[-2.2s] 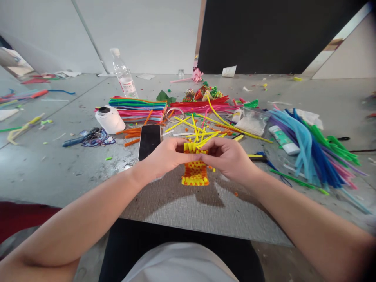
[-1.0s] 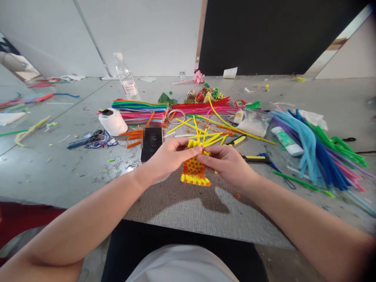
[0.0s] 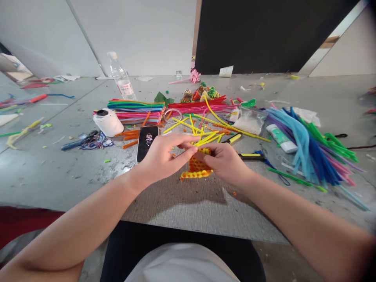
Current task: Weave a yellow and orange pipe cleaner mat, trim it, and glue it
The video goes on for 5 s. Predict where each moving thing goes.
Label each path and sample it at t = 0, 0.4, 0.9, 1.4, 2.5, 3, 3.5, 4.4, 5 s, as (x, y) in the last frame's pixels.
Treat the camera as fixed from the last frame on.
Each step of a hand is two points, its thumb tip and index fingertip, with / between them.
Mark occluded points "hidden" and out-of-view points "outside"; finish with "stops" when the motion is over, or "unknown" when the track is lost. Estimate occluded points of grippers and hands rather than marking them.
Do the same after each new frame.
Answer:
left hand: (196, 150)/(199, 139) (197, 146)/(194, 147) (195, 151)/(194, 153) (200, 156)/(190, 149) (198, 159)/(189, 165) (197, 160)/(197, 158) (202, 161)/(196, 161) (201, 160)/(189, 165) (203, 162)/(186, 167)
right hand: (193, 156)/(192, 161) (193, 153)/(191, 158) (194, 150)/(195, 158) (194, 152)/(193, 158) (200, 153)/(194, 156) (199, 157)/(193, 161) (197, 153)/(199, 145) (193, 155)/(196, 152) (195, 154)/(196, 154)

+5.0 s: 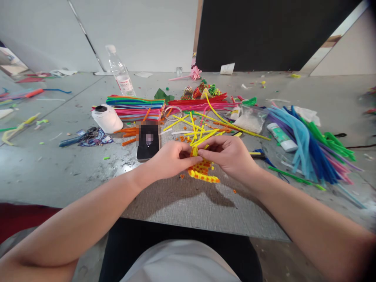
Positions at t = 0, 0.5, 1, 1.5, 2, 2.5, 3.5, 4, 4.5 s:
yellow and orange woven pipe cleaner mat: (201, 167) (199, 166) (196, 161) (198, 164) (196, 164) (195, 165) (195, 170) (190, 147) (194, 147)
right hand: (196, 152)/(197, 151) (197, 152)/(197, 153) (195, 151)/(197, 150) (195, 153)/(198, 154) (198, 149)/(195, 149) (201, 153)/(196, 158) (192, 154)/(201, 160) (199, 168)/(193, 147) (193, 149)/(200, 144)

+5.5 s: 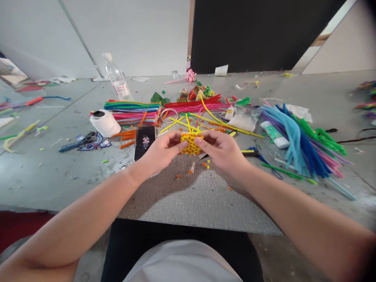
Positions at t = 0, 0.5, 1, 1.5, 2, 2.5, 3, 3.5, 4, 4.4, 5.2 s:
yellow and orange woven pipe cleaner mat: (191, 144) (190, 147) (190, 142) (185, 146) (187, 145) (186, 143) (184, 152) (189, 155) (187, 155) (188, 169) (161, 175)
small white glue bottle: (230, 113) (230, 113) (230, 113) (230, 113) (230, 113) (230, 113) (230, 113) (230, 113) (230, 113) (220, 118) (188, 133)
left hand: (194, 143)/(188, 143) (196, 146)/(188, 146) (194, 145)/(187, 140) (181, 144)/(185, 140) (183, 149)/(183, 140) (189, 140)/(183, 140) (185, 140)/(178, 140) (191, 145)/(185, 137) (189, 146)/(191, 149) (195, 155)/(188, 164) (182, 152)/(166, 156)
right hand: (192, 140)/(194, 143) (195, 141)/(197, 148) (193, 144)/(194, 138) (195, 151)/(193, 149) (195, 151)/(192, 147) (192, 152)/(191, 154) (186, 161)/(185, 156) (185, 161)/(187, 154) (225, 107)/(228, 112) (228, 109)/(232, 111) (180, 133)/(188, 135)

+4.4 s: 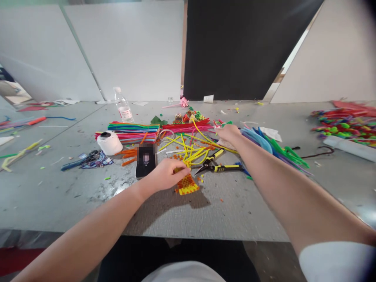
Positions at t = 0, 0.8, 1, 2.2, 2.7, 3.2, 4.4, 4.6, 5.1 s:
yellow and orange woven pipe cleaner mat: (186, 182) (165, 185) (170, 185) stops
small white glue bottle: (206, 140) (185, 151) (178, 154) (176, 157) (172, 160) (167, 163) (157, 167) (155, 171) (158, 172)
left hand: (190, 171)/(185, 179) (180, 168)/(166, 172) (173, 161)/(175, 159) (173, 155)/(169, 157) (169, 156)/(168, 154) (167, 165)/(165, 159) (170, 174)/(159, 162) (174, 174)/(160, 165) (176, 174)/(164, 169)
right hand: (215, 131)/(218, 133) (178, 153)/(184, 154) (174, 153)/(181, 158) (170, 159)/(174, 160) (164, 159)/(168, 156) (164, 167)/(167, 160) (179, 174)/(173, 177) (185, 170)/(177, 173) (186, 167)/(185, 178)

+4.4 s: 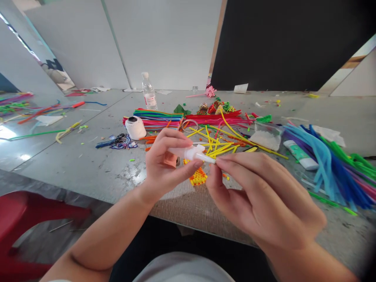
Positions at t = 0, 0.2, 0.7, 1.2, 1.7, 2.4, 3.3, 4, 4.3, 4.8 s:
small white glue bottle: (189, 154) (187, 159) (188, 160) (193, 152) (192, 152) (190, 154) (194, 156) (202, 162) (199, 162) (200, 157)
left hand: (204, 164)/(194, 148) (208, 165)/(194, 153) (210, 165)/(195, 157) (205, 152)/(195, 151) (206, 153)/(193, 151) (210, 161)/(192, 154) (205, 158)/(193, 155) (201, 154)/(203, 153) (200, 143)/(205, 160) (198, 142)/(201, 155)
right hand: (215, 166)/(212, 167) (224, 161)/(217, 163) (224, 158)/(226, 170) (218, 152)/(216, 153) (216, 150)/(209, 151) (214, 150)/(213, 156) (213, 154)/(208, 158) (218, 157)/(223, 163) (221, 155)/(216, 161) (214, 154)/(209, 158)

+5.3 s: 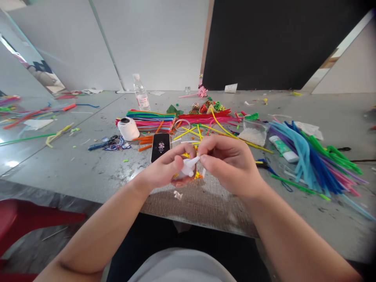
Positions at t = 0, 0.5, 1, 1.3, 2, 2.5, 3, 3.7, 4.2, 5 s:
yellow and orange woven pipe cleaner mat: (196, 174) (196, 174) (196, 174) (196, 174) (196, 174) (196, 174) (196, 174) (187, 157) (192, 161) (194, 169)
small white glue bottle: (187, 166) (184, 157) (184, 160) (179, 164) (180, 165) (188, 168) (206, 139) (215, 143) (213, 151) (217, 156)
left hand: (178, 156)/(191, 163) (182, 147)/(186, 155) (188, 152)/(189, 153) (188, 156)/(187, 164) (184, 161)/(187, 168) (193, 172)/(193, 168) (182, 140)/(177, 141) (190, 152)/(187, 146) (200, 164)/(200, 157) (199, 169)/(196, 163)
right hand: (200, 158)/(205, 164) (194, 147)/(192, 153) (196, 147)/(196, 153) (195, 155)/(197, 161) (216, 138)/(218, 139) (230, 131)/(224, 132) (200, 149)/(201, 140) (216, 141)/(222, 144) (207, 153)/(216, 155) (212, 155)/(230, 164)

